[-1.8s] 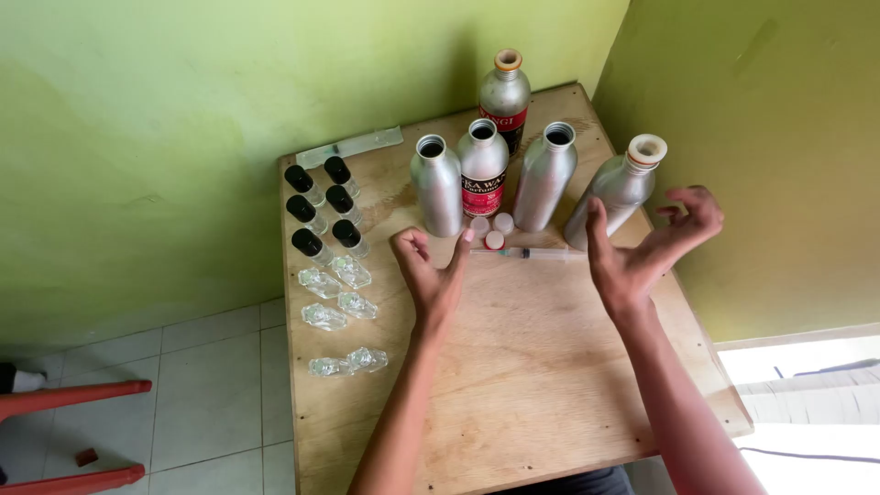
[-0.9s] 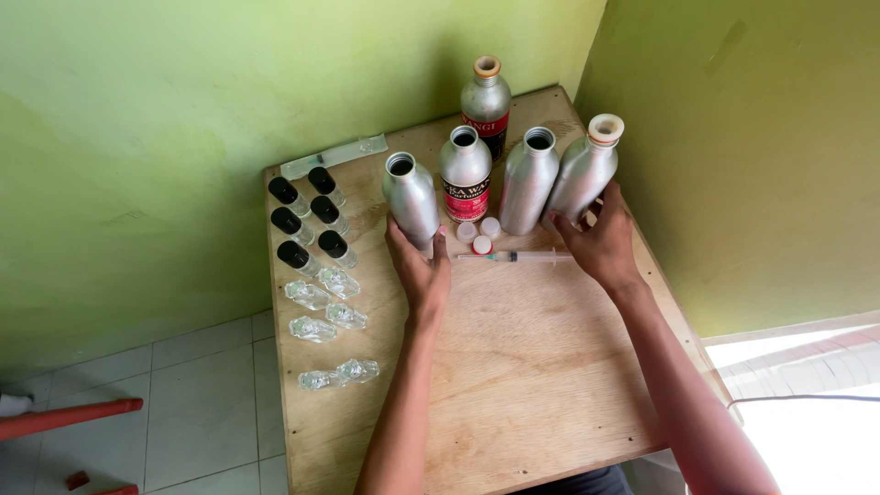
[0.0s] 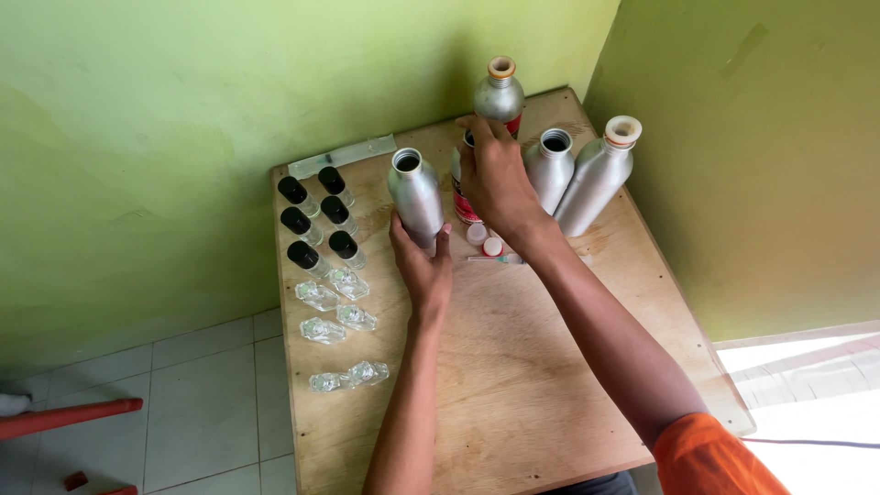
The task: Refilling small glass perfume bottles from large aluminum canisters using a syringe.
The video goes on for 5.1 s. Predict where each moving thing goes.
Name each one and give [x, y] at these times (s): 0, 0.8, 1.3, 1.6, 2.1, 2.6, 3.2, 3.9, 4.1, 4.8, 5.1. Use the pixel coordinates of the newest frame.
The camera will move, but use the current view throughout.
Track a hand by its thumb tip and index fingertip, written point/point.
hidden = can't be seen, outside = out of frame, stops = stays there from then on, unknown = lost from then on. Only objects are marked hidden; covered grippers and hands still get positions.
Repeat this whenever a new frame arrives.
plain open aluminum canister: [549, 168] [549, 168] [549, 168] [549, 168] [549, 168] [556, 178] [541, 163] [527, 163] stops
aluminum canister with cream stopper: [595, 176] [595, 176] [595, 176] [595, 176] [595, 176] [598, 175] [584, 154] [576, 160] stops
left hand: [450, 224]/[399, 206] [446, 223]/[398, 203] [449, 220]/[399, 201] [450, 220]/[398, 201] [470, 236]/[411, 223] [559, 214]/[516, 179] [553, 198]/[503, 160] [443, 232]/[393, 205] [444, 226]/[396, 202] [446, 225]/[398, 202] [454, 230]/[403, 201]
right hand: [466, 146]/[460, 121] [458, 146]/[458, 123] [445, 149]/[442, 126] [453, 161]/[452, 125] [620, 204]/[686, 179] [572, 227]/[610, 192] [561, 207]/[595, 167] [458, 208]/[491, 155] [449, 199]/[471, 142] [454, 202]/[481, 149] [486, 228]/[489, 231]

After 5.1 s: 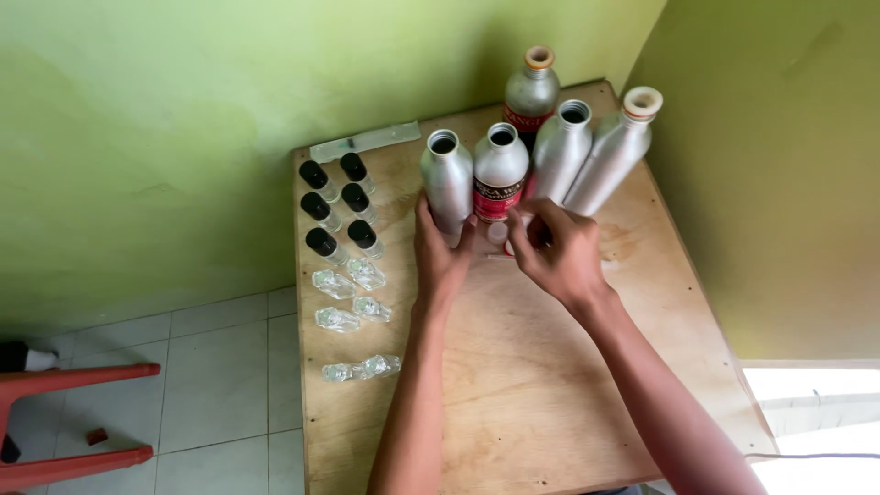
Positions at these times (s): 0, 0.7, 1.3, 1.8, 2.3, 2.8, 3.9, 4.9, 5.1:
small clear glass perfume bottle: [388, 366] [388, 366] [388, 366] [388, 366] [388, 366] [388, 366] [387, 355] [522, 238] [486, 229]
clear faceted perfume bottle cap: [374, 364] [374, 364] [374, 364] [374, 364] [374, 364] [374, 364] hidden [509, 225] [481, 219]
left hand: [476, 216]/[424, 184] [474, 223]/[416, 191] [468, 229]/[417, 192] [474, 241]/[419, 206] [485, 259]/[435, 220] [485, 263]/[446, 223] [387, 373]/[379, 344] [529, 241]/[517, 224] [490, 234]/[478, 220]
right hand: [513, 214]/[515, 218] [518, 237]/[514, 226] [409, 367]/[405, 342] [448, 336]/[442, 312] [542, 244]/[546, 235] [550, 236]/[550, 229] stops

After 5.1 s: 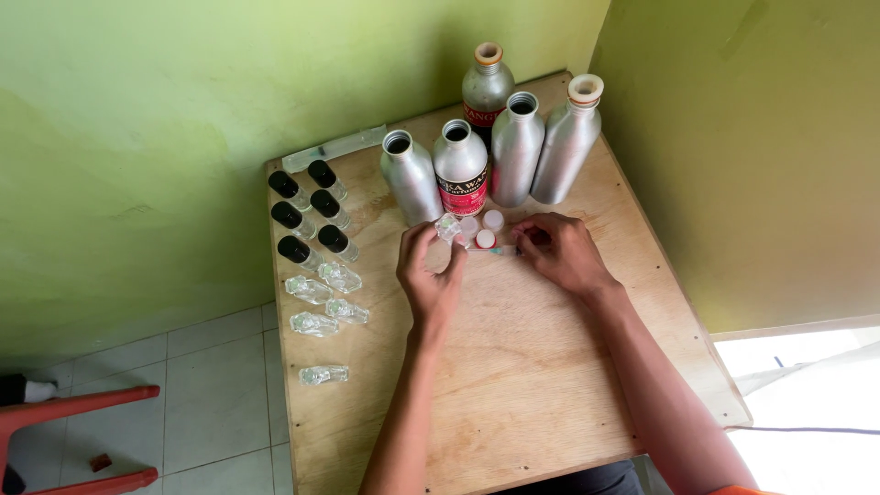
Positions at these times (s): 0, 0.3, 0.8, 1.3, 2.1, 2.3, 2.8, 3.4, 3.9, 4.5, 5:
clear plastic syringe with needle: [507, 250] [507, 250] [521, 247] [512, 245] [537, 232] [539, 231] [541, 231] [550, 228] [540, 235] [549, 234] [569, 229]
small clear glass perfume bottle: [454, 235] [433, 241] [432, 249] stops
right hand: [515, 237]/[517, 232] [516, 234]/[516, 229] [514, 260]/[514, 235] [499, 257]/[499, 244] [526, 234]/[523, 228] [525, 230]/[527, 224] [528, 232]/[531, 225] [535, 228]/[546, 221] [546, 245]/[536, 206] [548, 247]/[554, 218] [591, 245]/[592, 235]

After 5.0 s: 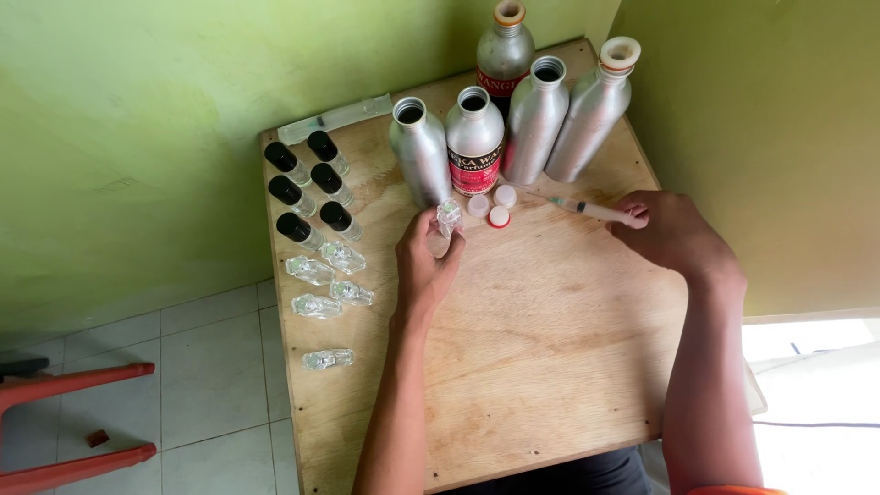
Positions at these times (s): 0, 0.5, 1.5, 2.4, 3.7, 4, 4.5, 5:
clear plastic syringe with needle: [598, 210] [630, 182] [589, 108] [418, 51] [403, 66] [406, 64] [399, 65] [398, 64]
right hand: [611, 226]/[612, 215] [634, 191]/[637, 177] [625, 91]/[598, 90] [429, 44]/[415, 36] [411, 42]/[385, 61] [414, 38]/[387, 55] [407, 43]/[377, 51] [405, 37]/[375, 49]

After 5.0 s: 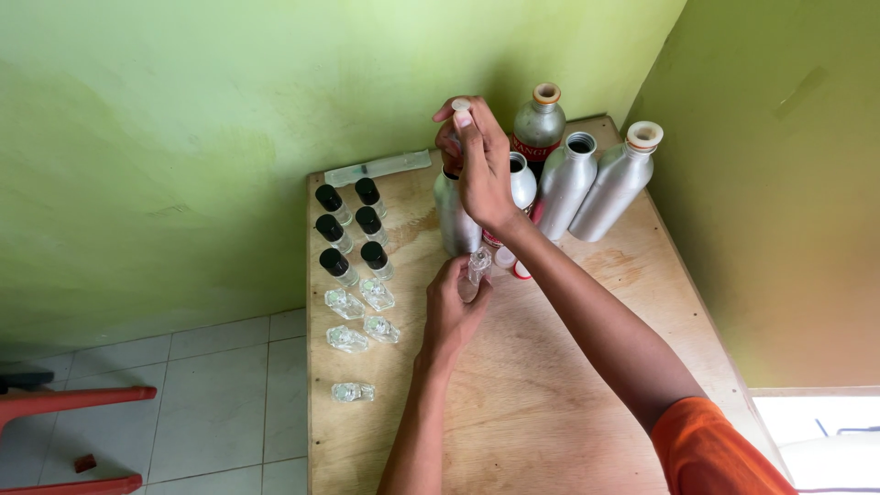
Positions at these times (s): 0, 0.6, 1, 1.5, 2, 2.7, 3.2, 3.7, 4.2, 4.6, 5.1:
clear plastic syringe with needle: [458, 132] [464, 137] [513, 112] [532, 240] [548, 286] [539, 281] stops
small clear glass perfume bottle: [474, 274] [472, 274] [473, 275] [472, 274] [470, 271] [483, 274] [490, 282] stops
clear faceted perfume bottle cap: [480, 258] [478, 260] [479, 260] [478, 260] [477, 258] [499, 255] [507, 264] stops
left hand: [485, 280]/[476, 260] [488, 277]/[475, 258] [491, 275]/[476, 259] [490, 275]/[475, 258] [490, 274]/[474, 257] [496, 278]/[489, 260] [499, 278]/[501, 261] stops
right hand: [464, 110]/[436, 117] [469, 117]/[438, 116] [544, 83]/[515, 50] [553, 253]/[511, 243] [536, 300]/[519, 285] [494, 280]/[517, 249] [493, 272]/[515, 235] [512, 274]/[514, 239] [515, 282]/[511, 243] [529, 270]/[521, 249] [507, 271]/[524, 248]

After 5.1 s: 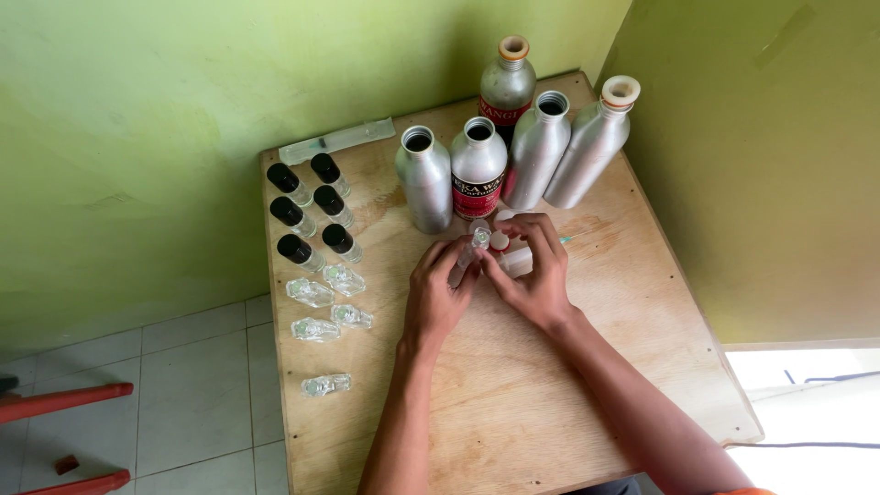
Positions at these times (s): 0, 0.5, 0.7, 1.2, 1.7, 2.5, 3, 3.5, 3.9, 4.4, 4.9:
clear plastic syringe with needle: [518, 256] [518, 256] [518, 256] [518, 256] [518, 256] [518, 256] [518, 256] [518, 256] [518, 256] [512, 256] [538, 248]
small clear glass perfume bottle: [466, 257] [466, 254] [466, 254] [464, 255] [464, 258] [467, 254] [465, 253] [463, 253] [463, 253] [453, 246] [451, 244]
clear faceted perfume bottle cap: [481, 238] [480, 233] [479, 233] [477, 236] [481, 237] [484, 232] [550, 218] [557, 232] [529, 220] [524, 219] hidden
left hand: [480, 259]/[473, 236] [479, 258]/[473, 236] [478, 258]/[471, 237] [476, 258]/[471, 236] [477, 260]/[470, 238] [480, 257]/[474, 237] [479, 255]/[473, 235] [480, 255]/[473, 234] [480, 254]/[473, 235] [467, 247]/[455, 232] [467, 247]/[454, 230]
right hand: [484, 247]/[500, 221] [510, 239]/[502, 215] [496, 241]/[494, 225] [512, 239]/[505, 220] [473, 252]/[500, 224] [493, 244]/[503, 226] [554, 229]/[547, 203] [541, 230]/[540, 211] [526, 233]/[538, 212] [505, 273]/[496, 256] [514, 258]/[499, 246]

